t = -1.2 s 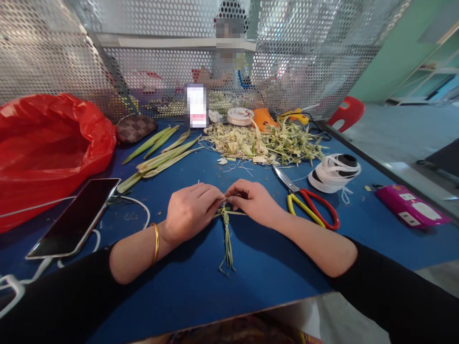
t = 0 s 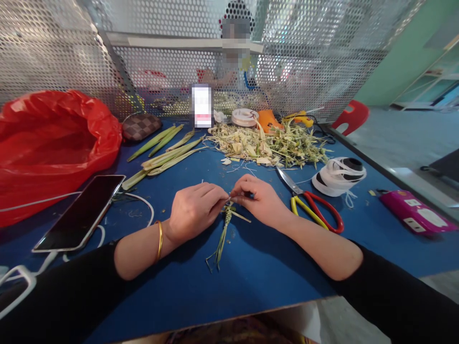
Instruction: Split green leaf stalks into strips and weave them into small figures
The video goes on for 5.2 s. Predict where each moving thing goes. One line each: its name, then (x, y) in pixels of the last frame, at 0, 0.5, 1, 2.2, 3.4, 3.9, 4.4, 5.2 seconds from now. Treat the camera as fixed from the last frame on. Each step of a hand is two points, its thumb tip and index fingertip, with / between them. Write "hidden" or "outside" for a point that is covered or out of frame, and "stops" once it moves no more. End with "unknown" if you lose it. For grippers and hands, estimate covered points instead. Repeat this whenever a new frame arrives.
small woven green leaf figure: (228, 216) (226, 213) (228, 212) (226, 217) (218, 205) (188, 198) (182, 196) (185, 191)
scissors with yellow and red handles: (305, 201) (305, 201) (305, 201) (305, 201) (305, 201) (297, 204) (306, 204) (251, 239)
left hand: (225, 199)/(225, 202) (220, 188)/(216, 195) (217, 193)/(214, 200) (228, 191)/(223, 197) (227, 201)/(224, 207) (203, 184)/(206, 188) (194, 179)/(198, 184) (193, 176)/(199, 183)
right hand: (233, 198)/(234, 201) (245, 199)/(247, 205) (237, 198)/(243, 206) (228, 204)/(227, 202) (238, 185)/(238, 190) (302, 205)/(308, 204) (301, 211)/(299, 194) (239, 241)/(242, 221)

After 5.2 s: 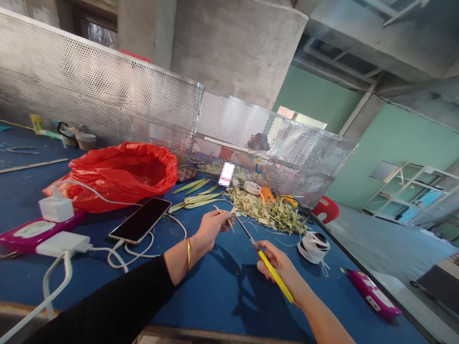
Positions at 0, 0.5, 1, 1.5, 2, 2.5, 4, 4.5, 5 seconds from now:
small woven green leaf figure: (227, 219) (232, 223) (232, 225) (228, 225) (218, 206) (221, 205) (242, 224) (245, 232) (248, 221)
scissors with yellow and red handles: (263, 257) (262, 257) (261, 257) (260, 250) (245, 264) (265, 217) (263, 223) (262, 223) (272, 224)
left hand: (233, 212)/(232, 218) (240, 222)/(239, 226) (240, 222)/(240, 226) (237, 219)/(235, 222) (220, 203)/(222, 202) (233, 209)/(227, 204) (250, 229)/(247, 228) (245, 231)/(250, 231) (250, 225)/(249, 231)
right hand: (254, 261)/(254, 252) (251, 257)/(249, 244) (250, 257)/(246, 247) (250, 248)/(248, 242) (244, 278)/(237, 258) (254, 216)/(255, 212) (250, 226)/(252, 215) (250, 227)/(251, 217) (259, 220)/(263, 213)

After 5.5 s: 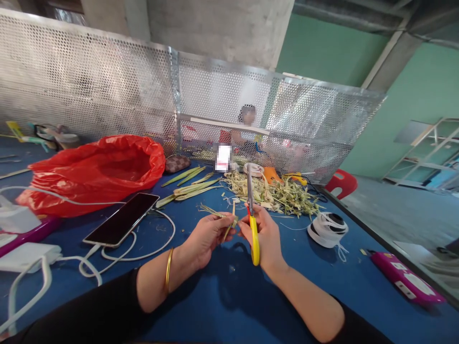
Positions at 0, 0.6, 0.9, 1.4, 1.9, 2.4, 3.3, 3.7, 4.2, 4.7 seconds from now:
small woven green leaf figure: (229, 218) (219, 213) (219, 214) (219, 216) (219, 216) (228, 212) (238, 219) (238, 220) (243, 231) (246, 224)
scissors with yellow and red handles: (252, 220) (252, 229) (249, 233) (248, 234) (247, 234) (261, 216) (261, 220) (262, 219) (262, 218) (266, 215)
left hand: (236, 218)/(235, 219) (225, 207)/(223, 207) (224, 209)/(222, 209) (224, 209)/(223, 209) (224, 209)/(222, 210) (229, 209)/(229, 207) (236, 213)/(237, 214) (239, 218)/(237, 222) (243, 228)/(244, 234) (239, 223)/(240, 228)
right hand: (237, 221)/(245, 208) (243, 236)/(245, 225) (240, 238)/(241, 232) (241, 240)/(243, 238) (240, 239)/(242, 239) (248, 219)/(251, 206) (248, 221)/(247, 211) (250, 219)/(251, 210) (248, 223)/(250, 209) (254, 218)/(256, 208)

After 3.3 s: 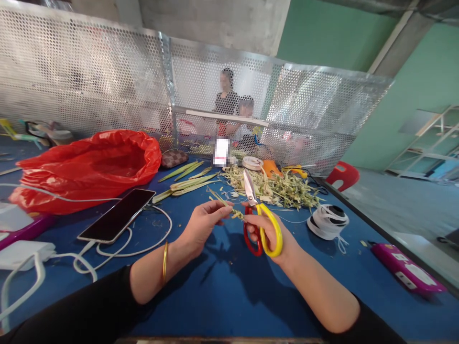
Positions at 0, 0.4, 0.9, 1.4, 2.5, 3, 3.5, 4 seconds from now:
small woven green leaf figure: (235, 213) (234, 214) (239, 226) (243, 218) (237, 225) (233, 229) (225, 216) (216, 206)
scissors with yellow and red handles: (258, 214) (260, 212) (259, 212) (264, 209) (257, 214) (256, 215) (260, 216) (247, 234)
left hand: (232, 207)/(234, 208) (236, 212)/(234, 216) (240, 223)/(241, 229) (236, 217)/(237, 222) (237, 221)/(238, 222) (237, 222)/(239, 226) (230, 211)/(229, 213) (218, 202)/(217, 203)
right hand: (245, 216)/(245, 205) (247, 213)/(248, 204) (244, 217)/(247, 203) (251, 212)/(254, 201) (241, 219)/(245, 206) (241, 218)/(245, 207) (245, 215)/(247, 207) (234, 238)/(245, 237)

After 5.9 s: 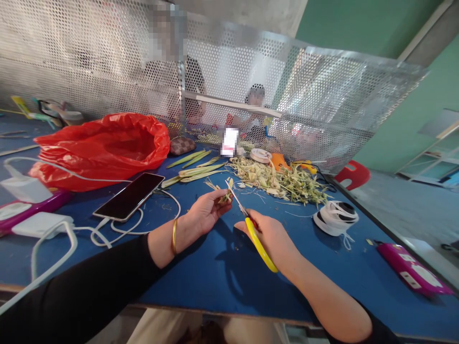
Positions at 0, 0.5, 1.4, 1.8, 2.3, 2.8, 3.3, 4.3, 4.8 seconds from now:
small woven green leaf figure: (225, 198) (226, 195) (240, 212) (244, 195) (241, 197) (237, 196) (233, 193) (237, 196) (239, 198)
scissors with yellow and red handles: (251, 225) (259, 211) (261, 225) stops
left hand: (228, 193)/(226, 193) (228, 187)/(231, 189) (246, 197)/(247, 212) (248, 201)/(248, 204) (247, 201)/(244, 206) (249, 204)/(240, 210) (244, 199)/(234, 204) (248, 205)/(239, 209) (248, 206)/(240, 212)
right hand: (239, 223)/(246, 229) (255, 214)/(260, 209) (254, 209)/(248, 212) (253, 205)/(250, 207) (242, 213)/(242, 219) (249, 211)/(249, 219) (253, 204)/(250, 203) (247, 214)/(255, 224) (239, 218)/(249, 227)

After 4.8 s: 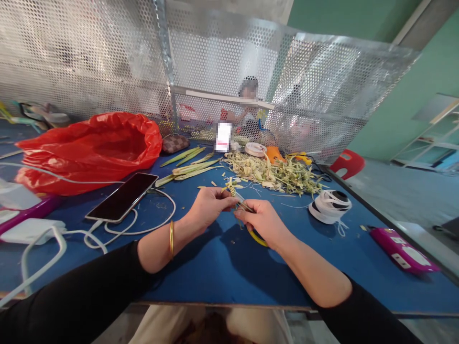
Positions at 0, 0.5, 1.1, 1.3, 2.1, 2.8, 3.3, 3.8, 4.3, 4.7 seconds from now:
small woven green leaf figure: (232, 193) (234, 194) (230, 193) (230, 193) (233, 194) (232, 191) (233, 194) (233, 197) (241, 202) (240, 204)
left hand: (242, 201)/(235, 206) (244, 204)/(233, 209) (239, 200)/(230, 205) (240, 200)/(230, 206) (244, 205)/(232, 208) (239, 200)/(229, 209) (241, 201)/(234, 206) (239, 204)/(231, 211) (244, 212)/(238, 221) (245, 213)/(238, 222)
right hand: (233, 213)/(244, 220) (236, 216)/(245, 224) (242, 208)/(242, 216) (239, 211)/(240, 220) (244, 207)/(243, 212) (244, 203)/(242, 209) (235, 208)/(234, 209) (240, 210)/(241, 216) (239, 204)/(241, 203) (240, 204)/(242, 205)

